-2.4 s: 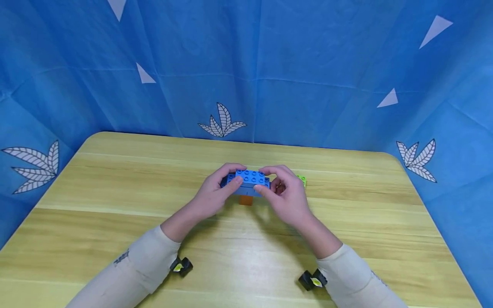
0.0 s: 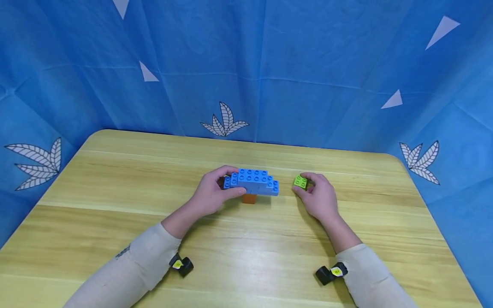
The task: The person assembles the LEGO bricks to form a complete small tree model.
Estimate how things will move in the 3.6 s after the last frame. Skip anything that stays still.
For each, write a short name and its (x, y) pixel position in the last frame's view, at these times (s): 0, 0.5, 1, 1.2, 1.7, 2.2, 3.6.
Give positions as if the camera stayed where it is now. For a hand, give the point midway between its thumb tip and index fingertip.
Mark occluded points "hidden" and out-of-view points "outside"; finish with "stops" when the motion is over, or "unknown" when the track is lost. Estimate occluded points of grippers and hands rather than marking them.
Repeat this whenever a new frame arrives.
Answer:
blue LEGO tree with orange trunk: (252, 186) (255, 183) (255, 184) (254, 184) (254, 184) (253, 183) (257, 176)
small lime green LEGO brick: (300, 182) (295, 173) (275, 167) (266, 168) (260, 169) (261, 170) (260, 156)
left hand: (246, 181) (249, 179) (250, 179) (250, 179) (253, 179) (253, 178) (237, 174)
right hand: (298, 181) (293, 172) (274, 165) (267, 167) (260, 170) (259, 171) (280, 180)

